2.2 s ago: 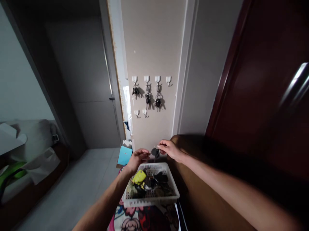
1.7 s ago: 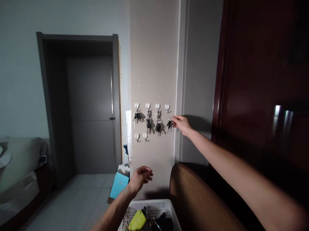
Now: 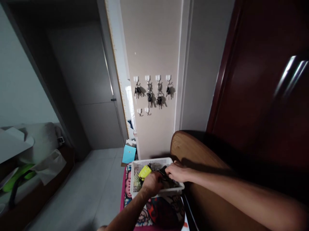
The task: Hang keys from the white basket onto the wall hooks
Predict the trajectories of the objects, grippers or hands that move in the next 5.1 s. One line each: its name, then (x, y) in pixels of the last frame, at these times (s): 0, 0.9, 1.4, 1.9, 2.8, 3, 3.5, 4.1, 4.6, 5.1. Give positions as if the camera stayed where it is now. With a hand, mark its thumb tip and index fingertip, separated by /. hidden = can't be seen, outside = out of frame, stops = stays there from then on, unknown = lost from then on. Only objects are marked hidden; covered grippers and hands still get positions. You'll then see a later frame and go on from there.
yellow key pouch with pale charm: (145, 172) (145, 172) (145, 172) (145, 172) (145, 167) (145, 166) (134, 164) (141, 168) (138, 167) (139, 170)
left hand: (159, 185)/(163, 179) (161, 177)/(163, 171) (161, 176)/(161, 172) (153, 159)/(152, 160) (148, 172)/(151, 169) (146, 170)/(148, 167) (139, 160)/(137, 158) (140, 159)/(141, 155) (150, 179)/(153, 181) (152, 168)/(153, 169)
right hand: (170, 176)/(169, 179) (161, 163)/(161, 165) (159, 166)/(159, 168) (156, 156)/(156, 158) (168, 178)/(161, 173) (167, 178)/(162, 173) (161, 173)/(158, 171) (159, 168)/(157, 168) (166, 169)/(163, 171) (169, 182)/(162, 177)

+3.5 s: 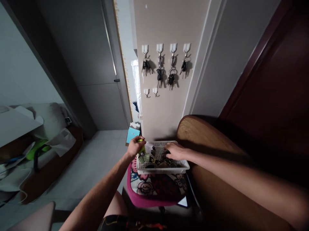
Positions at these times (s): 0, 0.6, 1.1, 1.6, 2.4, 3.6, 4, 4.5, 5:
short key bunch with round black fob: hidden hidden hidden hidden (158, 136) (147, 105) stops
yellow key pouch with pale charm: (141, 145) (148, 149) (144, 148) (146, 151) (149, 156) (149, 156) (149, 156) (156, 159) (152, 154)
left hand: (146, 142)/(144, 139) (146, 141)/(147, 137) (155, 159)/(158, 160) (158, 149)/(159, 150) (158, 130)/(158, 127) (148, 143)/(149, 140) (153, 156)/(156, 154) (154, 159)/(157, 157) (151, 158)/(156, 153)
right hand: (167, 155)/(164, 152) (165, 150)/(162, 149) (173, 151)/(169, 153) (174, 163)/(167, 157) (160, 130)/(159, 132) (149, 98)/(147, 99) (162, 140)/(159, 139) (172, 159)/(170, 160) (176, 163)/(172, 163)

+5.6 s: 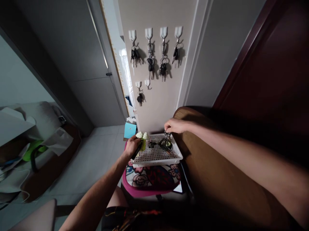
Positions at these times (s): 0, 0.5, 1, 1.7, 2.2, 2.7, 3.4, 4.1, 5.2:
black car key with loop strap: (166, 141) (156, 144) (163, 147) (158, 115) (148, 105) stops
yellow key pouch with pale charm: (142, 142) (140, 134) (150, 151) (145, 154) stops
left hand: (141, 139)/(142, 136) (138, 131)/(140, 129) (147, 152)/(151, 150) (141, 143)/(145, 140) (142, 144)/(144, 141) (142, 144)/(144, 140) (141, 144)/(144, 141) (141, 145)/(143, 142) (140, 144)/(143, 138)
right hand: (167, 131)/(167, 133) (157, 138)/(155, 139) (169, 156)/(168, 153) (158, 107)/(158, 108) (148, 98)/(148, 98) (150, 98)/(149, 98) (151, 102)/(151, 104) (171, 134)/(167, 134) (172, 128)/(171, 130)

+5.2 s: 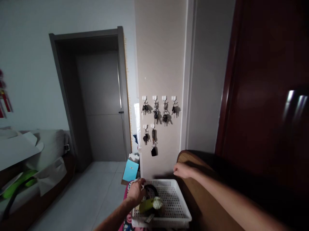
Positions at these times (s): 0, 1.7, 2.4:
left hand: (142, 189)/(146, 182) (150, 137)/(148, 137) (158, 190)/(159, 191)
right hand: (175, 172)/(175, 175) (165, 179)/(164, 183) (155, 111)/(156, 113)

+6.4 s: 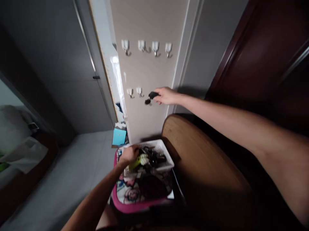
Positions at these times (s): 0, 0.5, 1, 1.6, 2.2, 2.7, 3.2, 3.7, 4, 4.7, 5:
left hand: (138, 151)/(141, 150) (137, 151)/(139, 150) (138, 153)/(141, 152) (156, 171)/(157, 168) (137, 155)/(142, 152) (136, 154)/(141, 153) (144, 159)/(144, 155) (147, 156)/(147, 149) (148, 148)/(151, 146) (149, 147)/(151, 142) (149, 146)/(152, 142)
right hand: (154, 99)/(152, 98) (163, 145)/(160, 143) (163, 152)/(161, 150) (161, 161)/(158, 157) (159, 156)/(150, 151) (158, 155)/(150, 151) (161, 151)/(160, 152) (157, 144)/(159, 146) (153, 144)/(155, 146) (151, 145)/(149, 145) (150, 142)/(149, 144)

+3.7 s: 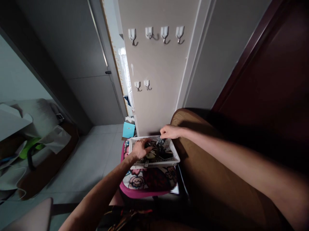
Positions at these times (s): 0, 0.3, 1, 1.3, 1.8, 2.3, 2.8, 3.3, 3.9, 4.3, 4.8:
black and silver keys on a ring: hidden (156, 140) (154, 139) (155, 139) (156, 135) (147, 83) (135, 56) stops
left hand: (152, 148)/(153, 142) (154, 140)/(156, 139) (154, 140)/(157, 135) (154, 139)/(157, 136) (155, 133)/(157, 132) (144, 94)/(145, 87) (130, 69)/(130, 59) (138, 103)/(140, 99) (145, 147)/(148, 143) (143, 148)/(148, 142) (143, 149)/(147, 145)
right hand: (162, 138)/(165, 139) (158, 137)/(161, 139) (157, 138)/(155, 138) (155, 135)/(155, 137) (158, 130)/(156, 133) (147, 75)/(146, 78) (136, 45)/(136, 48) (144, 80)/(143, 80) (157, 146)/(156, 145) (154, 146)/(152, 146) (157, 147)/(155, 146)

